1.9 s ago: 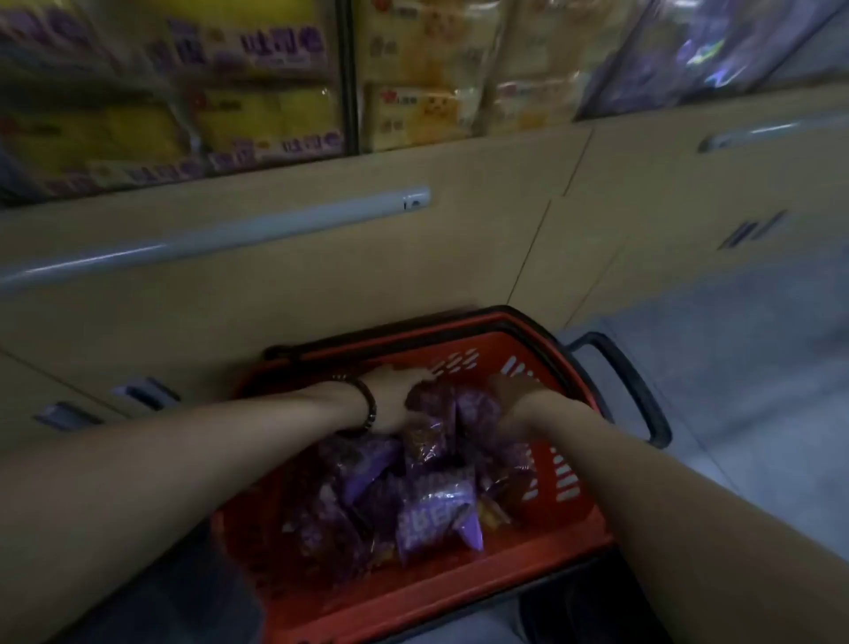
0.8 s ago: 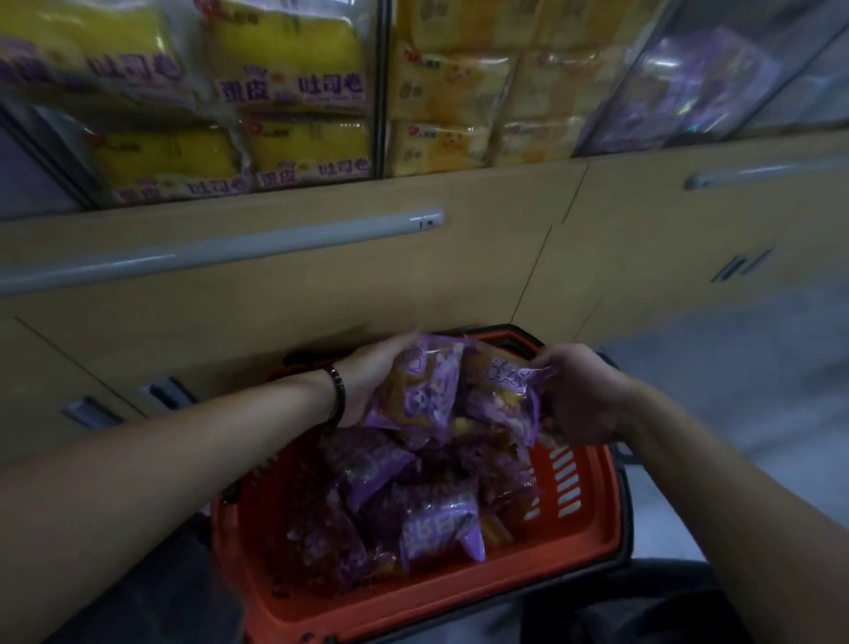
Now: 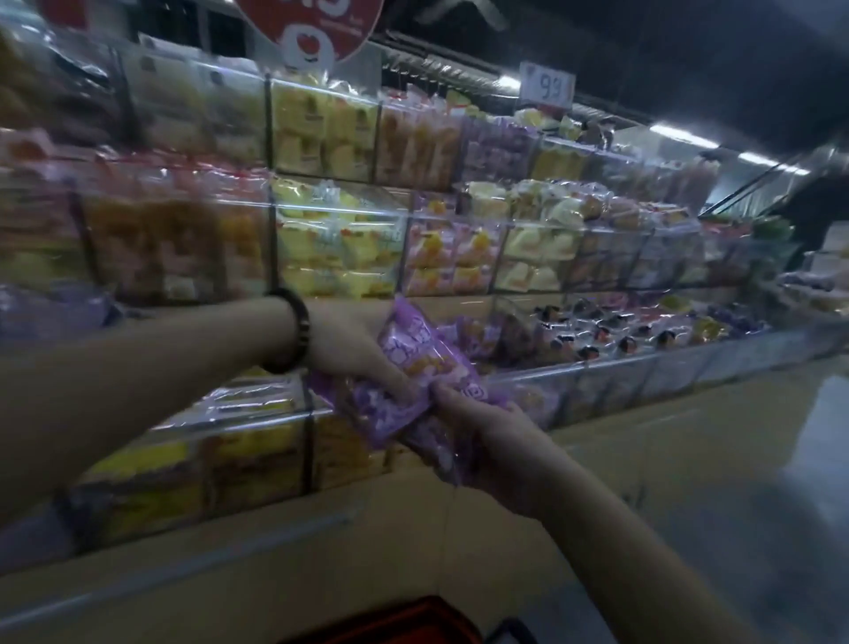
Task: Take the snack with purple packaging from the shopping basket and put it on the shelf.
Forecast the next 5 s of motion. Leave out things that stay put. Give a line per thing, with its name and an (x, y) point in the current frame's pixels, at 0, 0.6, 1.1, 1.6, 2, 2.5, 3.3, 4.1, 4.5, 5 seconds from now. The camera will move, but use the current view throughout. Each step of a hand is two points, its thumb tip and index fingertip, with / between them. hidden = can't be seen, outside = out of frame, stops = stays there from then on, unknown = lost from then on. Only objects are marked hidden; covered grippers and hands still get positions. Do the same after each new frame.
purple snack packet: (401, 369) (449, 276) (437, 286) (451, 283) (470, 304) (453, 326) hidden hidden hidden hidden
purple snack packet: (448, 433) (495, 303) (464, 327) (443, 321) (443, 321) (443, 321) hidden hidden hidden hidden
left hand: (410, 407)/(414, 362) (456, 297)/(444, 257) (439, 308)/(427, 271) (430, 293)/(439, 268) (429, 293)/(427, 276) (435, 301)/(433, 290) outside outside outside outside
right hand: (428, 400)/(419, 415) (503, 331)/(519, 314) (484, 351)/(494, 339) (449, 288)/(444, 258) (475, 300)/(466, 290) (453, 336)/(446, 309) outside outside outside outside

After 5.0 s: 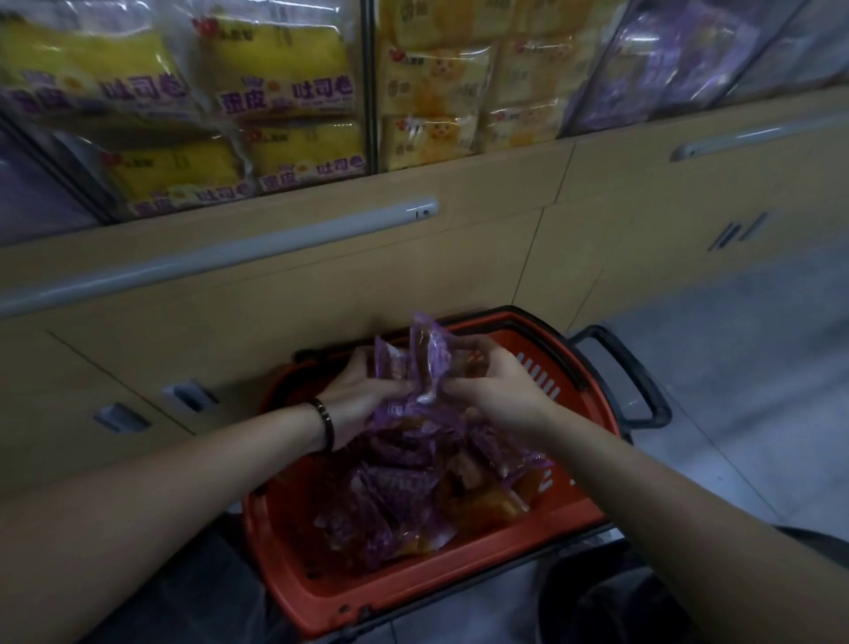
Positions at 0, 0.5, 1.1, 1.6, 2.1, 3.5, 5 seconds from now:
purple snack packet: (393, 368) (404, 318) (419, 307) (577, 74) outside outside hidden
purple snack packet: (432, 359) (451, 343) (496, 295) (730, 57) outside outside hidden
left hand: (423, 392)/(400, 364) (408, 357)/(426, 338) (431, 273)/(426, 286) (631, 82)/outside outside outside (414, 426)/(411, 419)
right hand: (443, 388)/(451, 351) (433, 361)/(480, 303) (492, 323)/(522, 278) (748, 59)/outside outside outside (500, 463)/(510, 438)

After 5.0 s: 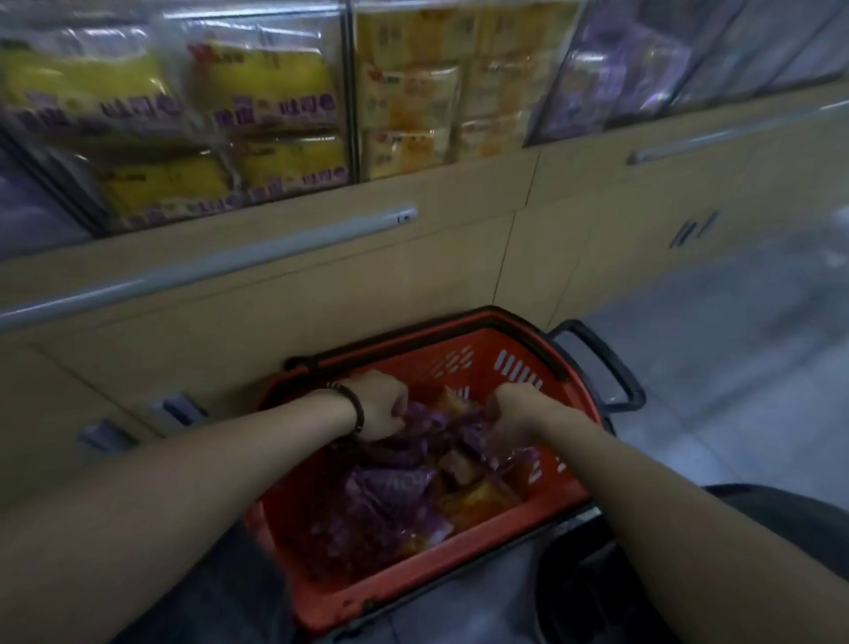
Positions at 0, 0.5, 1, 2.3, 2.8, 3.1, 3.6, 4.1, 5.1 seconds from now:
purple snack packet: (391, 494) (403, 488) (401, 474) (424, 396) (453, 222) outside outside outside outside
purple snack packet: (501, 449) (476, 430) (474, 434) (497, 332) (574, 231) outside outside outside outside
left hand: (405, 424)/(402, 418) (388, 513)/(382, 459) (381, 526)/(379, 495) (411, 400)/(423, 328) (437, 235)/(450, 227) (517, 80)/outside outside outside outside
right hand: (489, 454)/(497, 431) (486, 485)/(493, 440) (453, 468)/(484, 436) (512, 351)/(500, 328) (594, 262)/(563, 238) (719, 43)/(680, 15) outside outside outside

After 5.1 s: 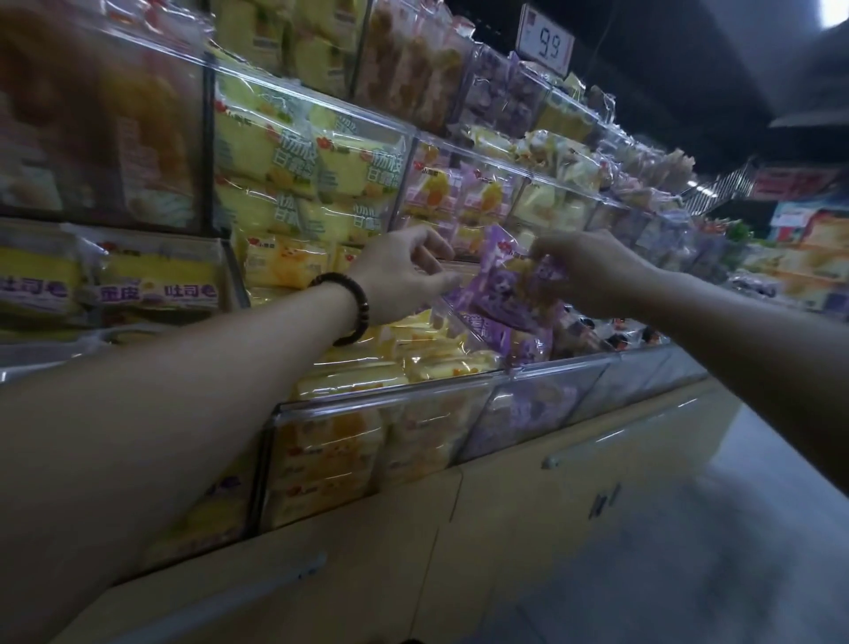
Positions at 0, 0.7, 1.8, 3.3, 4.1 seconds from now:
purple snack packet: (511, 281) (471, 310) hidden hidden hidden
left hand: (460, 277)/(449, 259) (472, 319)/(471, 295) outside outside outside
right hand: (531, 291)/(529, 267) (484, 346)/(472, 330) outside outside outside

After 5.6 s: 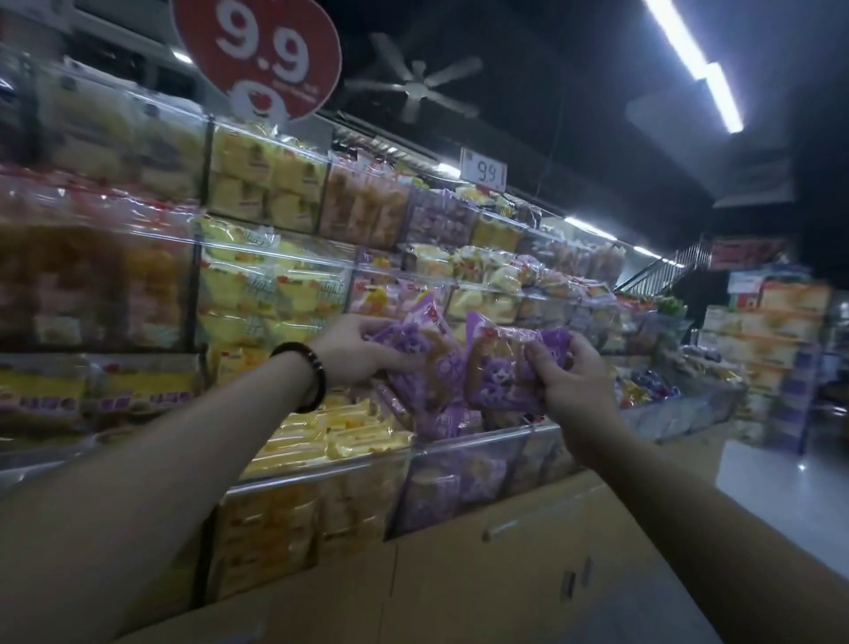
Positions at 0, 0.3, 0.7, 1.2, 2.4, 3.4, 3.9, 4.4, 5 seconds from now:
purple snack packet: (422, 361) (389, 357) (394, 374) (393, 375) (381, 361) (429, 362) (436, 411) (432, 417) hidden
purple snack packet: (511, 368) (492, 378) (449, 404) (446, 416) (445, 412) (435, 417) hidden hidden hidden
left hand: (426, 365)/(411, 330) (384, 370)/(374, 356) (393, 382)/(376, 370) (388, 382)/(377, 370) (376, 372)/(368, 355) (406, 380)/(390, 357) (396, 367)/(385, 363) (376, 363)/(380, 356) outside
right hand: (530, 343)/(531, 347) (505, 359)/(510, 345) (465, 390)/(453, 383) (454, 415)/(464, 413) (464, 420)/(463, 377) (444, 375)/(438, 354) (429, 438)/(427, 421) (450, 404)/(449, 397) outside

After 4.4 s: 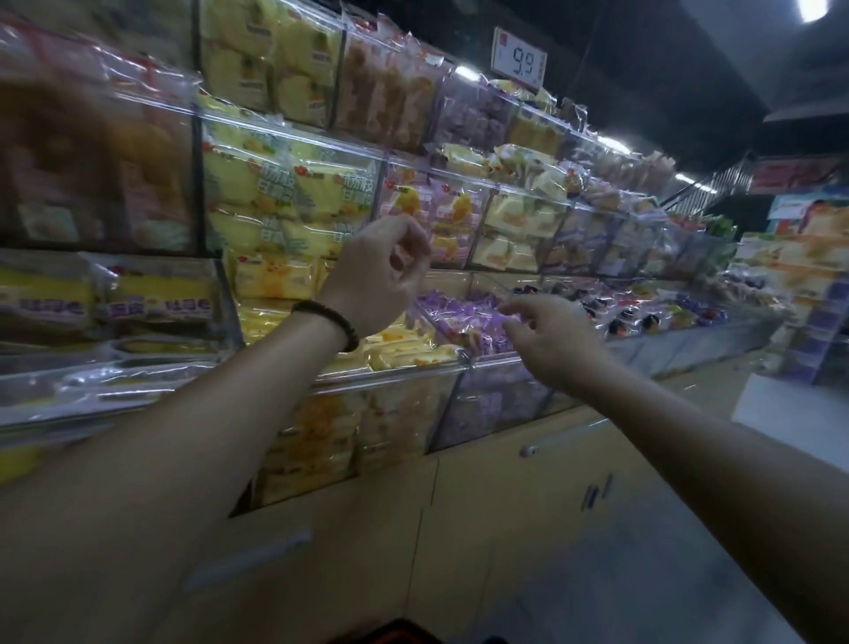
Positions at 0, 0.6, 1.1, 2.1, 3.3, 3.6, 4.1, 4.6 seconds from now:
purple snack packet: hidden outside outside outside (436, 232) (431, 227) (397, 261) (381, 263)
left hand: (420, 266)/(425, 257) outside outside outside (426, 194)/(413, 196) (340, 272)/(339, 272) (334, 281)/(339, 283) (392, 365)/(398, 354)
right hand: (503, 317)/(498, 311) outside outside outside (455, 268)/(460, 204) (439, 256)/(450, 216) (428, 282)/(425, 227) (408, 416)/(405, 405)

